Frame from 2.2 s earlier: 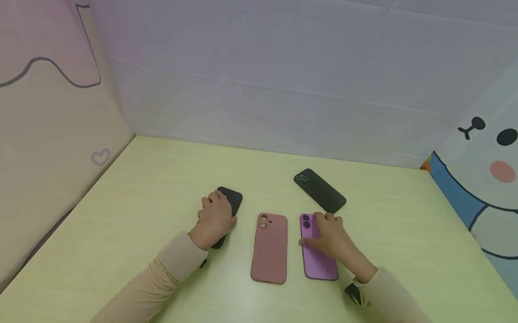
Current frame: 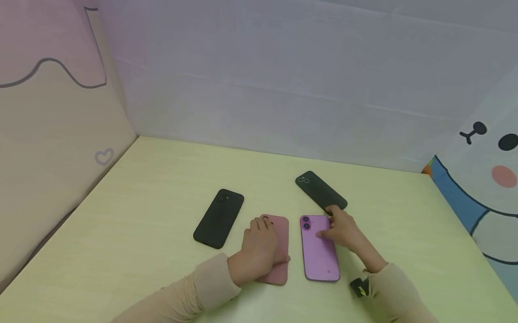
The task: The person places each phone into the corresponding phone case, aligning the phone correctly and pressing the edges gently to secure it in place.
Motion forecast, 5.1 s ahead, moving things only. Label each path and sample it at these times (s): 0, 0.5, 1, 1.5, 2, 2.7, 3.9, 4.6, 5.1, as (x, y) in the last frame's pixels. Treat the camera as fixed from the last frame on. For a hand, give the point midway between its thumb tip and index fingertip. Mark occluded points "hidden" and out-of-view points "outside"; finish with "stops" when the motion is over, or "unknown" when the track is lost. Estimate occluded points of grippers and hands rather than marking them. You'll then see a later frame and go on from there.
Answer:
pink phone case: (273, 249) (273, 249) (272, 248) (272, 248) (273, 248) (275, 227) (280, 213) (281, 210) (281, 208)
purple phone: (320, 248) (319, 247) (320, 248) (318, 247) (317, 246) (317, 236) (310, 217) (304, 212) (302, 211)
left hand: (275, 240) (275, 240) (275, 237) (274, 235) (270, 227) (266, 204) (270, 189) stops
right hand: (322, 223) (323, 227) (322, 226) (321, 224) (323, 222) (326, 212) (320, 194) (314, 190) (311, 189)

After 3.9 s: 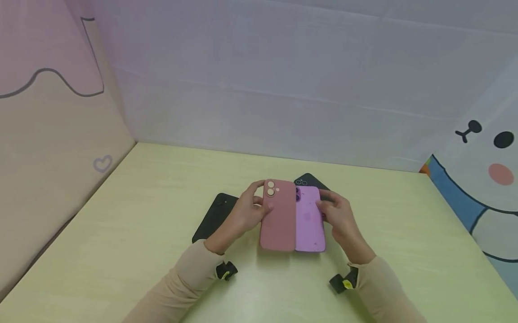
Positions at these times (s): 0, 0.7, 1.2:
right hand: (318, 196) (312, 192) (309, 191)

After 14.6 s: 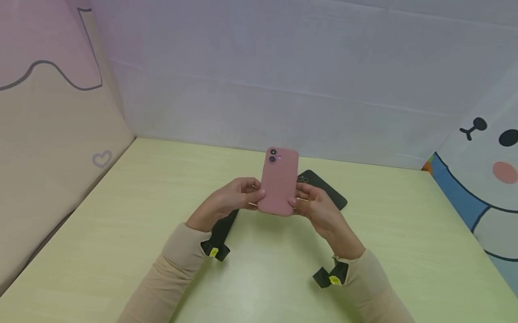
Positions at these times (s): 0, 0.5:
pink phone case: (278, 181) (274, 194)
purple phone: (278, 181) (274, 194)
left hand: (265, 193) (250, 176)

